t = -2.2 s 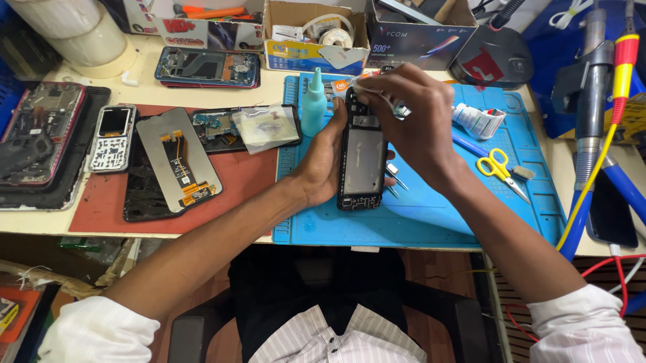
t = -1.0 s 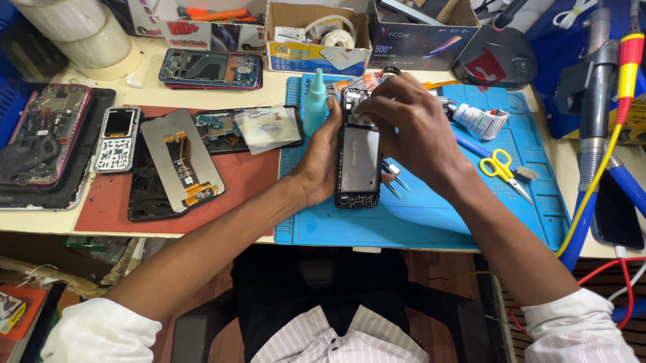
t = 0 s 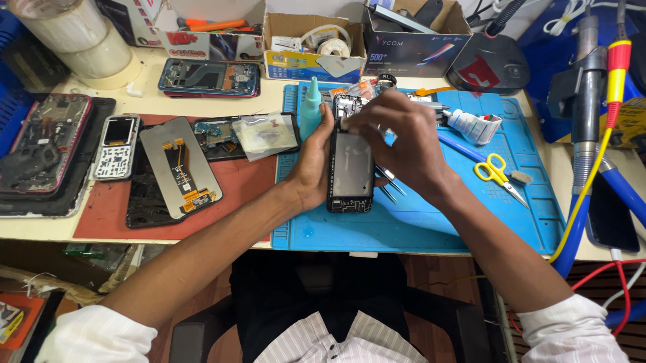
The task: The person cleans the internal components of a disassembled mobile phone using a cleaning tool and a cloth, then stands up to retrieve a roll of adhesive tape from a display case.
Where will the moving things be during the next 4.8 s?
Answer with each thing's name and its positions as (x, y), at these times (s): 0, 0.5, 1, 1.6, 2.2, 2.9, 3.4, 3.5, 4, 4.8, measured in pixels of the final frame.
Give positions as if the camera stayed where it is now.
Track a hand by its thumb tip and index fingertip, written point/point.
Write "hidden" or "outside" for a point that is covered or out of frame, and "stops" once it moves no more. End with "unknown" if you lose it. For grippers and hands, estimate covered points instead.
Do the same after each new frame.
small white cleaning cloth: (346, 126) (345, 126) (341, 130) (343, 132) (345, 129) (340, 134) (342, 144) (343, 143) (344, 141) (337, 176)
left hand: (320, 104)/(373, 124) (324, 107)/(372, 124) (323, 107)/(370, 120) (325, 110)/(370, 124) (324, 105)/(372, 123) (323, 106)/(366, 120) (324, 105)/(364, 121) (323, 107)/(364, 123) (325, 108)/(366, 128) (321, 108)/(357, 120)
right hand: (359, 127)/(349, 118) (355, 130)/(346, 122) (350, 138)/(342, 126) (350, 139)/(343, 128) (355, 134)/(347, 123) (348, 139)/(340, 127) (347, 143)/(339, 132) (347, 143)/(338, 132) (349, 140)/(339, 127) (346, 178)/(337, 174)

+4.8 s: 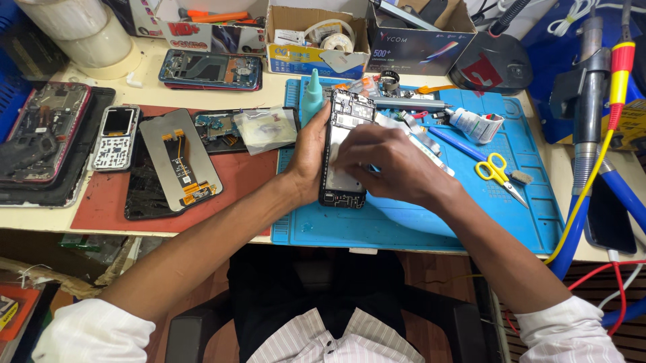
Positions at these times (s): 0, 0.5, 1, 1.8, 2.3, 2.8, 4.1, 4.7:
small white cleaning cloth: (339, 171) (337, 146) (359, 175) (362, 155) (323, 199) (345, 207) (386, 209) (348, 205)
left hand: (324, 102)/(360, 115) (326, 96)/(361, 115) (332, 105)/(372, 122) (325, 100)/(374, 121) (326, 103)/(366, 123) (326, 101)/(372, 122) (326, 100)/(372, 118) (336, 98)/(372, 135)
right hand: (349, 173)/(339, 169) (349, 160)/(336, 148) (380, 191)/(365, 193) (363, 141)/(359, 132) (338, 202)/(327, 198) (338, 205)/(329, 200) (378, 205)/(367, 201) (348, 197)/(339, 191)

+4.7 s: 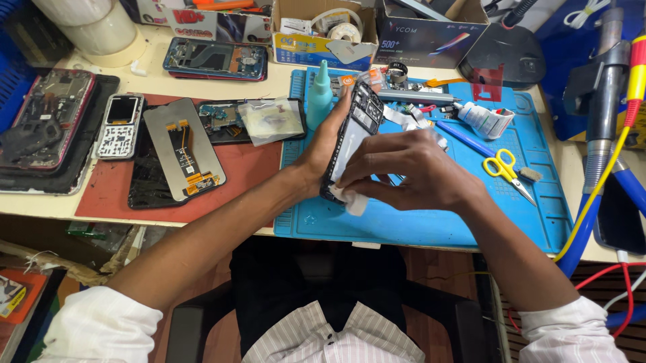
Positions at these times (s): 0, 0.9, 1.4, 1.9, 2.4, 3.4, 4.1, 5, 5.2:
black phone chassis: (353, 141) (352, 147) (349, 154) (351, 154) (350, 155) (364, 141) (370, 136) (362, 126) (366, 128)
small white cleaning cloth: (352, 200) (351, 142) (351, 156) (371, 127) (367, 132) (398, 105) (407, 107) (406, 96) (411, 100)
left hand: (342, 90)/(378, 129) (368, 116)/(373, 99) (364, 121)/(377, 105) (365, 118)/(378, 115) (366, 116)/(380, 103) (381, 153)/(398, 107) (388, 137)/(395, 119) (370, 124)/(373, 113) (374, 124)/(378, 116)
right hand: (352, 191)/(343, 185) (359, 137)/(352, 128) (359, 153)/(347, 140) (377, 121)/(371, 107) (390, 116)/(382, 112) (397, 95)/(399, 82) (413, 85)/(409, 78) (415, 85)/(419, 79) (410, 77)/(416, 74)

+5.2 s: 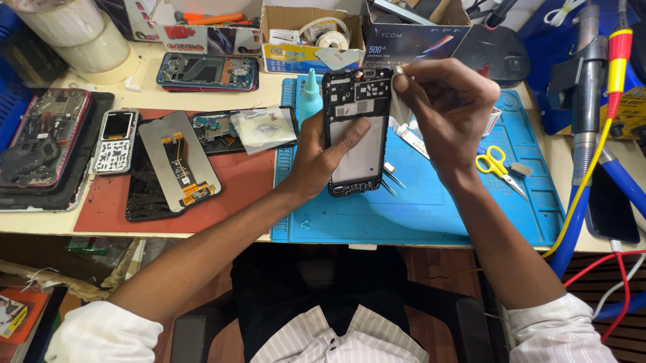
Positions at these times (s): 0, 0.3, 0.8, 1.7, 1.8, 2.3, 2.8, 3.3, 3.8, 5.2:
black phone chassis: (357, 130) (337, 116) (314, 94) (310, 83) (340, 105) (356, 146) (362, 162) (350, 202) stops
small white cleaning cloth: (400, 101) (385, 129) (367, 145) (385, 149) (389, 138) (394, 116) (380, 110) (381, 140) (364, 153) (364, 153)
left hand: (365, 126)/(369, 118) (347, 114)/(348, 108) (320, 94)/(322, 92) (317, 77)/(321, 63) (346, 98)/(342, 83) (364, 136)/(345, 119) (372, 146)/(341, 149) (359, 92)/(320, 100) (281, 38)/(288, 25) (264, 34)/(267, 28)
right hand: (397, 79)/(403, 75) (378, 115)/(386, 110) (370, 131)/(375, 123) (377, 141)/(373, 136) (387, 132)/(379, 125) (388, 121)/(375, 111) (387, 109)/(374, 102) (392, 106)/(375, 98) (395, 55)/(381, 53) (349, 17)/(337, 16)

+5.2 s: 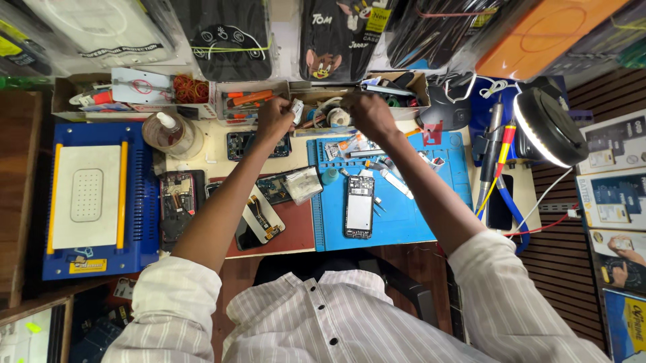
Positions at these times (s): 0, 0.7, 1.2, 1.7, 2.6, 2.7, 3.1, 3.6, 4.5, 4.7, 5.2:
small blue and white spool: hidden hidden hidden hidden (281, 124) (277, 131) (225, 185) (170, 239) (121, 239) (108, 239) (178, 240)
phone display panel with orange flex cable: (261, 215) (261, 215) (261, 215) (261, 215) (261, 215) (261, 215) (261, 215) (261, 215) (261, 215) (261, 215) (263, 229)
left hand: (292, 113)/(293, 105) (307, 103)/(304, 110) (309, 97)/(313, 77) (303, 98)/(310, 77) (279, 124)/(284, 110) (272, 132)/(278, 116) (220, 185)/(220, 171) (171, 242)/(167, 226) (130, 248)/(123, 220) (121, 243)/(113, 229) (192, 244)/(183, 241)
right hand: (351, 104)/(342, 102) (353, 97)/(352, 109) (332, 110)/(324, 98) (329, 113)/(339, 101) (291, 139)/(290, 137) (286, 147)/(287, 143) (238, 204)/(238, 193) (181, 261)/(186, 247) (125, 286)/(141, 225) (101, 288)/(111, 232) (280, 233)/(283, 221)

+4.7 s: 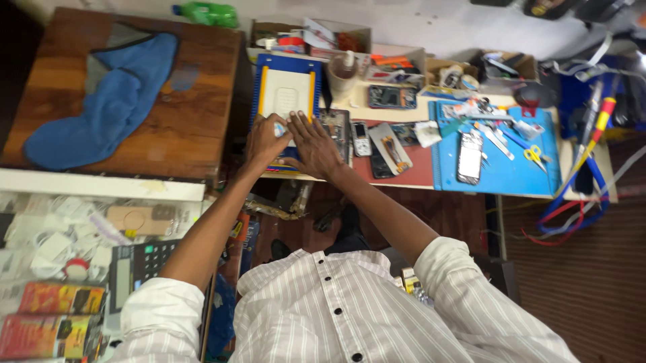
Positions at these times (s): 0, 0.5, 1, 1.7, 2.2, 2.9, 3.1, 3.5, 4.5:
small blue and white spool: (280, 129) (323, 142) (324, 152) hidden hidden hidden hidden hidden hidden
phone display panel with orange flex cable: (390, 149) (377, 152) (375, 155) (319, 111) (253, 123) (250, 106) (245, 111) (235, 110) (234, 113)
left hand: (289, 133)/(283, 123) (335, 145)/(325, 144) (335, 156)/(332, 159) (324, 120)/(326, 124) (264, 121)/(262, 118) (250, 101)/(263, 100) (259, 106)/(266, 107) (256, 101)/(266, 110) (269, 115)/(270, 113)
right hand: (280, 162)/(290, 119) (390, 155)/(393, 145) (384, 165)/(390, 158) (326, 142)/(331, 137) (294, 119)/(293, 117) (300, 97)/(260, 110) (303, 93)/(260, 108) (298, 96)/(261, 103) (287, 102)/(262, 112)

